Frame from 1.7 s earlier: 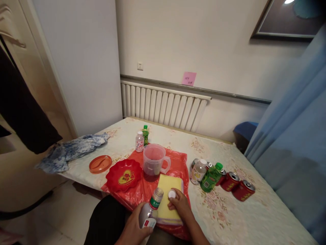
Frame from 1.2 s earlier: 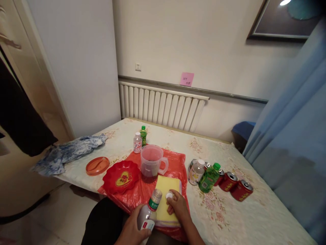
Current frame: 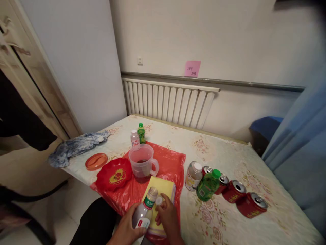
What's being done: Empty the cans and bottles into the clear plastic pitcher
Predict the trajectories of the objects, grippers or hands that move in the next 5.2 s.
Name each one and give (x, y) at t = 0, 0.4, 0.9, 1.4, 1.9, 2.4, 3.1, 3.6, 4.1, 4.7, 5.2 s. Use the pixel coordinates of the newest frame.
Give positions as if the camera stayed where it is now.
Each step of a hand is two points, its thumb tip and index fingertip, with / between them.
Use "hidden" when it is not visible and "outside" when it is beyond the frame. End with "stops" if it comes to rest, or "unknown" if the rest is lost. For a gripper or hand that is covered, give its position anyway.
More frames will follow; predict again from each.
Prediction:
clear bottle with green neck band and white-red label: (143, 214) (144, 214) (132, 222) (125, 219) (122, 216) (117, 215) (125, 217) (127, 217) (129, 219) (132, 219) (133, 219)
clear plastic pitcher: (142, 163) (142, 163) (142, 163) (142, 163) (141, 164) (139, 157) (156, 200) (161, 214) (160, 220) (155, 222) (150, 223)
left hand: (145, 228)/(144, 205) (143, 231)/(144, 205) (128, 241)/(133, 210) (119, 238)/(127, 208) (116, 235)/(123, 206) (112, 229)/(119, 202) (120, 232)/(126, 204) (121, 235)/(128, 205) (124, 237)/(130, 207) stops
right hand: (158, 206)/(160, 194) (157, 205)/(161, 194) (155, 206)/(162, 194) (162, 182)/(165, 179) (148, 162)/(149, 170) (146, 149)/(149, 157) (166, 179)/(176, 191) (168, 194)/(180, 205) (161, 200)/(175, 208) (156, 202)/(175, 211) (151, 203)/(171, 211)

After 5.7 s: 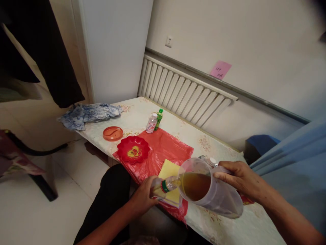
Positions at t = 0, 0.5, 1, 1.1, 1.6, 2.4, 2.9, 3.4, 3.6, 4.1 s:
clear bottle with green neck band and white-red label: (160, 188) (160, 187) (159, 188) (159, 188) (159, 189) (155, 189) (152, 190) (152, 189) (153, 189) (158, 191)
clear plastic pitcher: (209, 188) (207, 186) (206, 185) (206, 185) (204, 185) (185, 155) (173, 149) (165, 145) stops
right hand: (213, 174)/(224, 183) (211, 173)/(221, 181) (209, 172)/(219, 180) (209, 172)/(220, 180) (208, 172)/(219, 180) (206, 146)/(208, 156) unknown

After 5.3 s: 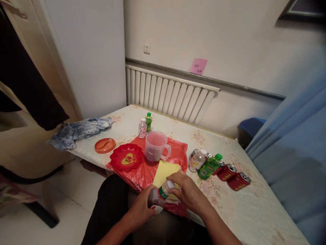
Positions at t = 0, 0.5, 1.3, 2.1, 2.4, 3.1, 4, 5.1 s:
clear bottle with green neck band and white-red label: (158, 198) (158, 198) (159, 195) (164, 191) (173, 190) (206, 189) (227, 172) (223, 171)
white bottle cap: (170, 184) (170, 184) (171, 181) (173, 177) (180, 176) (217, 175) (238, 165) (233, 163)
left hand: (155, 211)/(159, 190) (155, 211)/(158, 191) (156, 209)/(160, 187) (160, 206)/(163, 182) (174, 203)/(171, 181) (172, 190)/(173, 179) (162, 178)/(165, 176) (162, 179)/(165, 176)
right hand: (168, 191)/(166, 183) (171, 190)/(165, 182) (169, 187)/(166, 177) (173, 194)/(171, 171) (170, 203)/(171, 184) (201, 193)/(204, 182) (223, 171)/(228, 171) (215, 179)/(219, 177)

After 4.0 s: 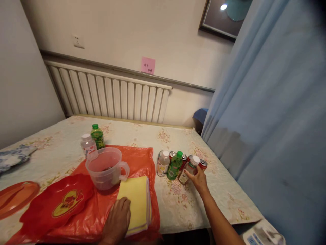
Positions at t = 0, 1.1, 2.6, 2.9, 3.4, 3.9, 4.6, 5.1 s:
right hand: (186, 170)/(190, 167) (182, 179)/(185, 174) (184, 180)/(185, 172) (184, 181)/(187, 172) (186, 188)/(187, 183) (180, 154)/(182, 148) (179, 158)/(174, 155) (179, 159)/(174, 154)

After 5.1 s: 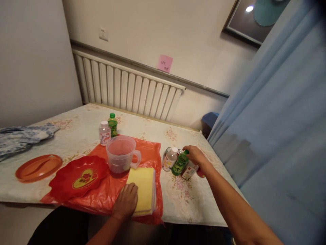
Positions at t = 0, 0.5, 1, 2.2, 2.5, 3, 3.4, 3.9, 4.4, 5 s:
right hand: (187, 156)/(182, 151) (188, 155)/(182, 151) (188, 155)/(182, 152) (175, 153)/(171, 149) (175, 154)/(171, 149) (175, 155)/(170, 150) (174, 154)/(171, 150) (173, 163)/(169, 157) (190, 185)/(188, 183) (189, 179)/(190, 178)

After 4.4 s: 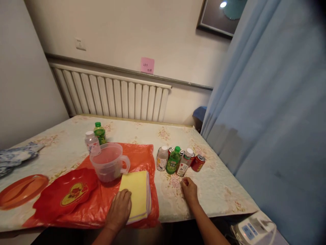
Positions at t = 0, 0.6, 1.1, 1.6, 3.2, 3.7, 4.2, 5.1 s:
small clear bottle with pink label and white cap: (92, 143) (92, 143) (92, 143) (92, 143) hidden (79, 148) (60, 172) (122, 192)
left hand: (128, 198)/(132, 194) (129, 198)/(132, 193) (128, 199)/(132, 195) (125, 205)/(132, 197) unknown
right hand: (184, 181)/(182, 180) (183, 176)/(184, 175) (184, 176)/(185, 176) (182, 188)/(182, 186) unknown

